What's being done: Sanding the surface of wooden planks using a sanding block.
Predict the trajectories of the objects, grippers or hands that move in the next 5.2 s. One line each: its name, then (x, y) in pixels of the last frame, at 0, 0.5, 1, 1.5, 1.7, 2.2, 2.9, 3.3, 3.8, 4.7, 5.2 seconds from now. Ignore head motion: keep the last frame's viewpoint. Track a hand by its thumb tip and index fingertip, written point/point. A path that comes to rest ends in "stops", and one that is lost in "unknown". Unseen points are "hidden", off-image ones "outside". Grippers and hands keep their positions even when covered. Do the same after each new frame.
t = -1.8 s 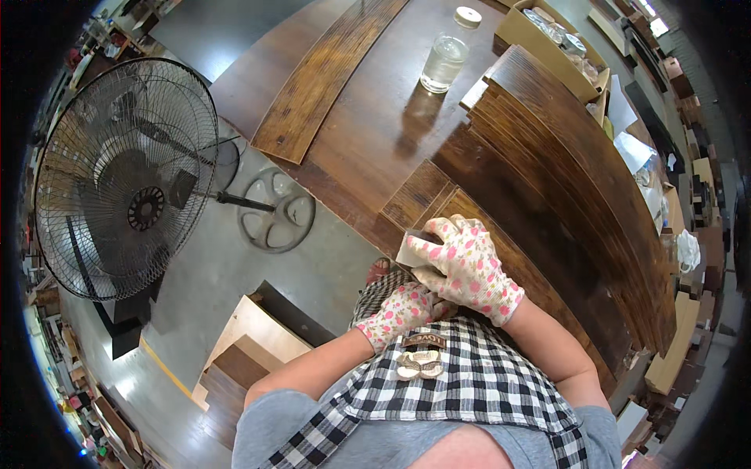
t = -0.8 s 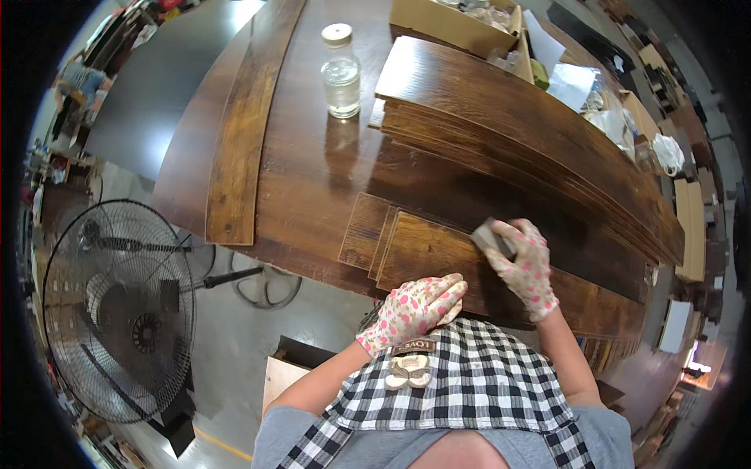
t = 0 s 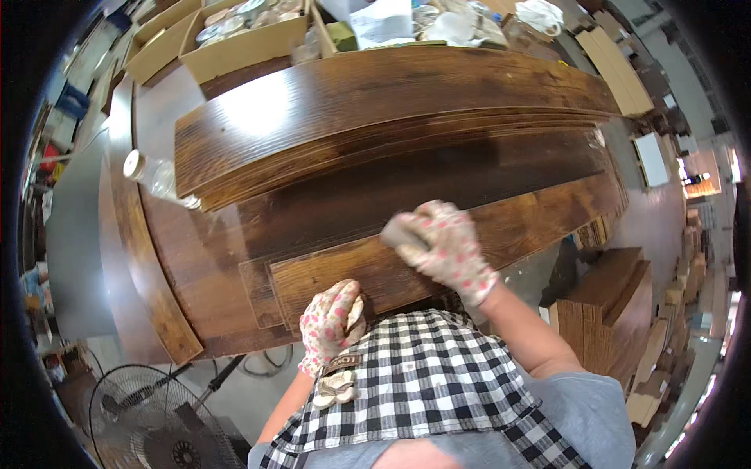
grey sanding block: (402, 233) (521, 198) (581, 179) (609, 169) (607, 180) (612, 180) (615, 174) (620, 178) (616, 171) (641, 103) (630, 96)
long dark wooden plank: (422, 260) (422, 260) (422, 260) (422, 260) (422, 260) (422, 260) (473, 243) (428, 258) (477, 239) (474, 111) (375, 75)
small stained rag: (356, 317) (409, 290) hidden hidden hidden hidden hidden hidden hidden hidden hidden
left hand: (358, 310)/(356, 283) (412, 285)/(415, 260) (526, 242)/(528, 223) (549, 226)/(555, 210) (570, 217)/(573, 204) (590, 188)/(585, 177) (252, 269)/(241, 263) (381, 265)/(369, 241) (258, 284)/(241, 283) (79, 284)/(83, 262) (118, 239)/(105, 241)
right hand: (411, 244)/(416, 229) (513, 197)/(519, 191) (574, 180)/(578, 179) (606, 169)/(609, 169) (613, 180)/(611, 180) (617, 180)/(616, 179) (619, 171)/(619, 173) (622, 177)/(623, 182) (619, 169)/(626, 172) (647, 109)/(637, 97) (636, 100)/(630, 96)

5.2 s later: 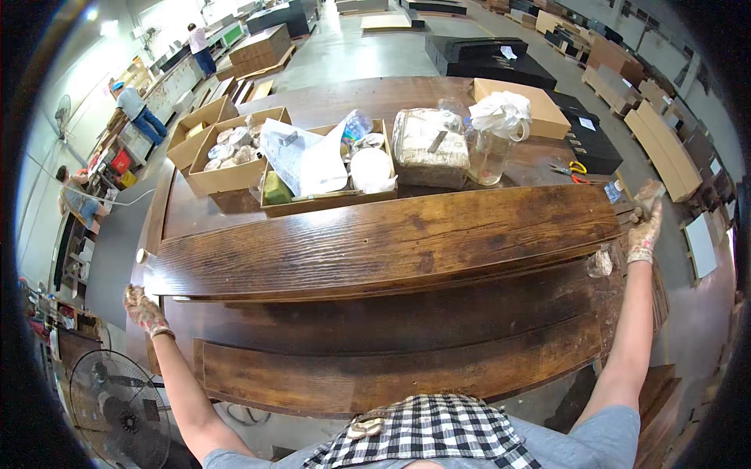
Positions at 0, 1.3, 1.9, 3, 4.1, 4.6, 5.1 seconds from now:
grey sanding block: (648, 196) (426, 347) (256, 343) (214, 340) (311, 352) (406, 353) (524, 330)
small stained rag: hidden hidden (299, 405) hidden (295, 410) (315, 408) hidden
left hand: (133, 287)/(127, 283) (195, 348)/(193, 342) (303, 401)/(297, 386) (312, 401)/(308, 384) (300, 405)/(296, 391) (322, 403)/(322, 389) (412, 401)/(419, 385)
right hand: (656, 199)/(650, 195) (435, 352)/(424, 323) (260, 353)/(254, 333) (222, 351)/(211, 334) (312, 363)/(314, 345) (392, 359)/(401, 353) (509, 331)/(515, 333)

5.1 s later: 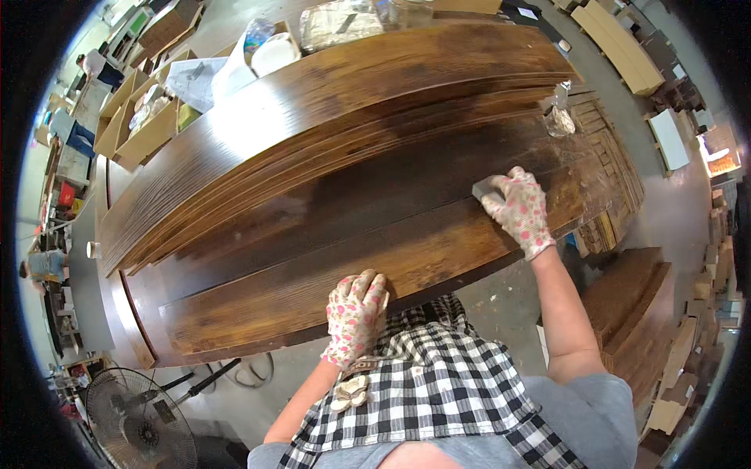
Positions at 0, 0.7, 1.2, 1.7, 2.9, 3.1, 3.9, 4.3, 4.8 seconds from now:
grey sanding block: (487, 190) (563, 162) (570, 191) (552, 234) (361, 315) (388, 299) (205, 351) (327, 283) (310, 251)
small stained rag: hidden hidden hidden hidden hidden hidden hidden (244, 370) (216, 344)
left hand: (382, 296)/(383, 275) (426, 264)/(434, 243) (422, 258)/(432, 240) (427, 255)/(438, 239) (317, 374)/(321, 360) (319, 378)/(322, 363) (292, 380)/(288, 366) (250, 368)/(236, 351) (206, 277)/(198, 264)
right hand: (469, 193)/(477, 195) (564, 171)/(566, 154) (573, 208)/(575, 187) (544, 247)/(563, 228) (354, 327)/(367, 303) (379, 308)/(396, 287) (220, 359)/(205, 345) (326, 291)/(330, 264) (310, 258)/(317, 232)

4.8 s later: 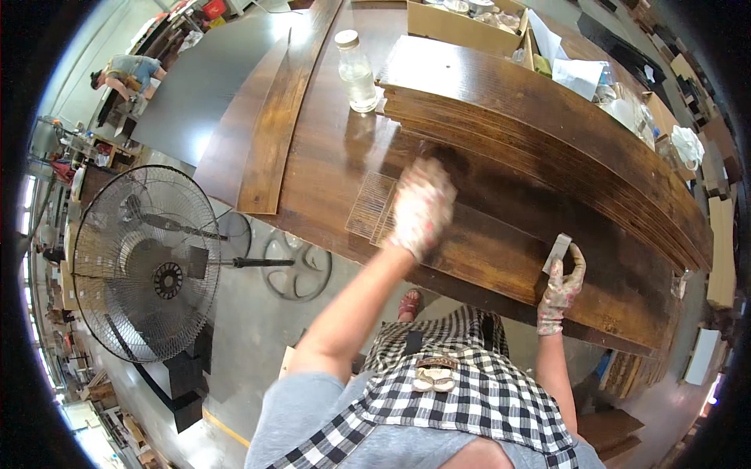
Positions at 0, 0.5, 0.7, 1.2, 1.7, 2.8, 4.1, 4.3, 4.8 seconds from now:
grey sanding block: (557, 253) (551, 252) (553, 253) (555, 252) (555, 254) (670, 325) (655, 361) (649, 367) (643, 379)
small stained rag: (425, 263) (400, 219) (391, 204) hidden hidden hidden hidden hidden hidden
left hand: (454, 194)/(448, 175) (432, 205)/(431, 188) (405, 217)/(400, 197) (439, 238)/(444, 213) (491, 235)/(498, 215) (517, 237)/(522, 218) (639, 346)/(659, 316) (635, 345)/(650, 329) (635, 343)/(652, 319)
right hand: (557, 259)/(573, 246) (550, 259)/(570, 243) (550, 259)/(569, 242) (553, 258)/(572, 240) (556, 263)/(573, 245) (672, 330)/(674, 329) (657, 371)/(656, 365) (650, 376)/(649, 371) (644, 387)/(643, 384)

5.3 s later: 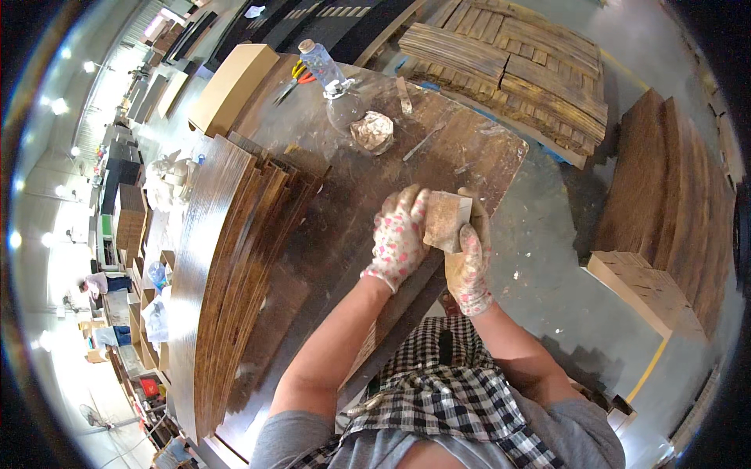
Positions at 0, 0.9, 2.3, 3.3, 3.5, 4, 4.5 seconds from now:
grey sanding block: (446, 220) (516, 227) (434, 151) (456, 126) (459, 129) (454, 122) (459, 125)
long dark wooden plank: (346, 328) (346, 328) (346, 328) (346, 328) (346, 328) (324, 361) (330, 366)
left hand: (426, 225)/(424, 195) (464, 230)/(454, 204) (344, 393)/(328, 380) (271, 427)/(266, 421) (252, 450)/(253, 450) (261, 444)/(255, 444) (257, 442)/(253, 442)
right hand: (472, 230)/(466, 194) (537, 235)/(535, 207) (447, 149)/(442, 130) (457, 125)/(469, 108) (459, 126)/(471, 109) (449, 120)/(465, 101) (451, 122)/(467, 103)

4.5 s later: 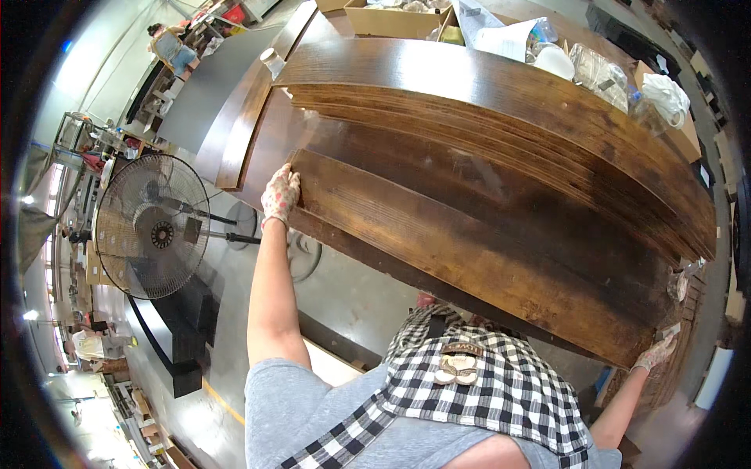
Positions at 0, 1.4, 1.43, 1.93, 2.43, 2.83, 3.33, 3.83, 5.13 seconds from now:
grey sanding block: (669, 333) (485, 243) (487, 241) (486, 246) (483, 244) (485, 248) (488, 246) (491, 244) (505, 231)
long dark wooden plank: (458, 252) (440, 280) (441, 280) (428, 292) (423, 297) (416, 299) (414, 287) (427, 283) (443, 278)
small stained rag: hidden hidden hidden (379, 211) (382, 209) (380, 215) (377, 223) (375, 231) (428, 229)
left hand: (294, 174)/(287, 164) (409, 252)/(417, 230) (417, 259)/(433, 236) (388, 209)/(383, 204) (382, 207)/(376, 202) (338, 191)/(331, 195) (331, 189)/(324, 186) (373, 226)/(367, 218) (397, 239)/(397, 232)
right hand: (675, 331)/(677, 334) (494, 253)/(516, 212) (493, 252)/(514, 212) (490, 263)/(510, 220) (489, 260)/(509, 218) (490, 261)/(511, 220) (493, 259)/(513, 220) (497, 255)/(515, 217) (518, 245)/(526, 209)

